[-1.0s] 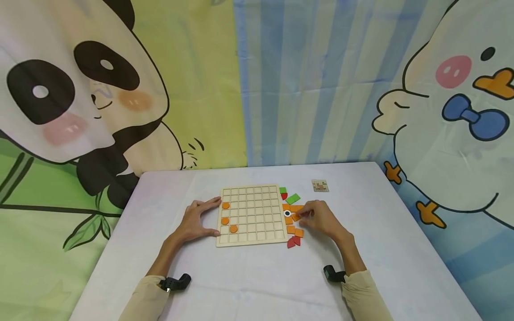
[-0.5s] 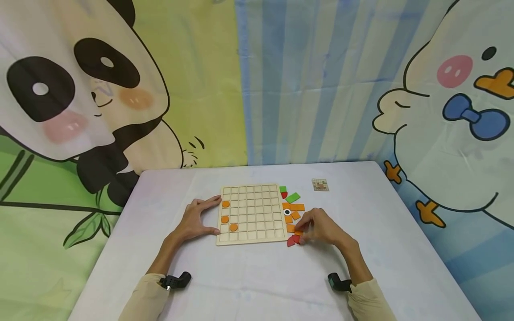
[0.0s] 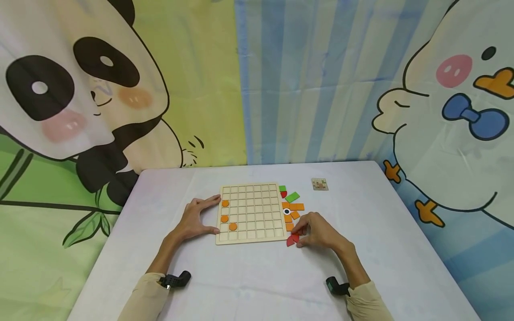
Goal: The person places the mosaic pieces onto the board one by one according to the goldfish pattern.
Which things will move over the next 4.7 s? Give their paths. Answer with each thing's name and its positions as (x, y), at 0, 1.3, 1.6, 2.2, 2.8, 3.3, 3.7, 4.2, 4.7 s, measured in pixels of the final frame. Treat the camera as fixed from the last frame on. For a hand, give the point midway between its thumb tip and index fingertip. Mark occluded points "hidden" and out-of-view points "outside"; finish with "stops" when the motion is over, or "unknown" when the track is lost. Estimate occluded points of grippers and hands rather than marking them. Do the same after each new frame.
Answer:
red quarter-circle mosaic piece: (296, 238) (303, 238) (303, 237) (296, 231) (266, 222) (244, 224) stops
right hand: (292, 243) (301, 242) (302, 241) (295, 237) (265, 227) (242, 230) (240, 226) (245, 228) (260, 222)

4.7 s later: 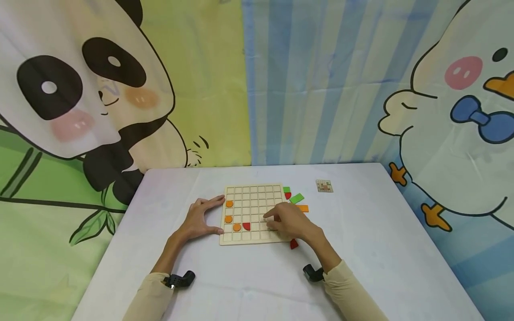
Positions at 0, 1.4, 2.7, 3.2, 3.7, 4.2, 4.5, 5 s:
black and white eye mosaic piece: (291, 213) (291, 213) (293, 210) (293, 210) (293, 208) (285, 207) (280, 210) (270, 212)
right hand: (264, 223) (293, 218) (289, 213) (290, 213) (290, 212) (282, 211) (277, 213) (267, 214)

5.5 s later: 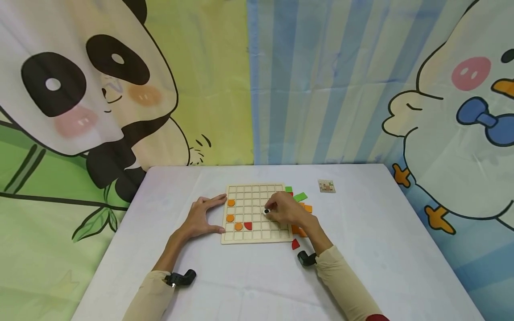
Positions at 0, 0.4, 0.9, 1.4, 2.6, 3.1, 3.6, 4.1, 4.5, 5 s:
black and white eye mosaic piece: (267, 211) (261, 213) (253, 214) (250, 216) stops
right hand: (263, 214) (257, 216) (249, 217) (246, 218) (246, 217) (247, 217) (264, 211) (282, 208) (293, 206) (309, 208)

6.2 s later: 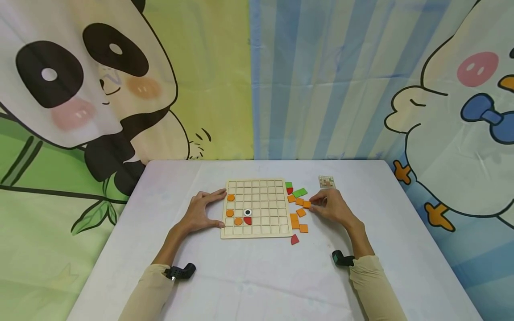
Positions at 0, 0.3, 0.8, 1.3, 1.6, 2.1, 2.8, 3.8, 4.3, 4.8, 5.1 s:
orange square mosaic piece: (307, 204) (305, 204) (293, 200) (277, 201) (276, 201) (267, 201) (254, 202) (250, 204) stops
right hand: (308, 206) (306, 204) (292, 203) (279, 203) (276, 203) (268, 202) (254, 204) (250, 205) stops

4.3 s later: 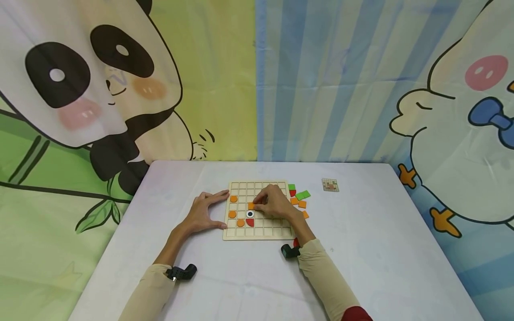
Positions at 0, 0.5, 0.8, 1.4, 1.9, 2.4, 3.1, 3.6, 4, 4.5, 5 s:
right hand: (251, 206) (250, 207) (249, 207) (251, 204) (271, 197) (293, 195) (293, 194) (292, 193) (296, 190) stops

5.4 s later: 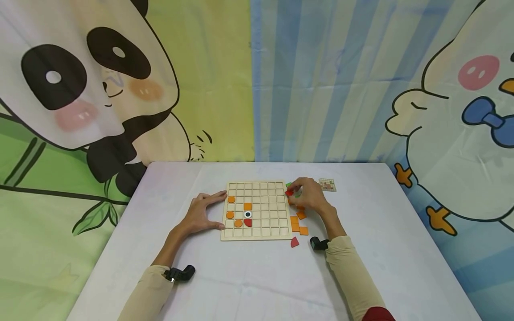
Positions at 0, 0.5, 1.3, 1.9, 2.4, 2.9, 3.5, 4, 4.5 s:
red quarter-circle mosaic piece: (290, 192) (287, 193) (280, 196) (270, 197) (264, 199) (260, 198) (253, 199) (249, 199) (248, 199)
right hand: (287, 195) (286, 196) (279, 197) (270, 198) (264, 199) (259, 198) (251, 199) (247, 200) (250, 196)

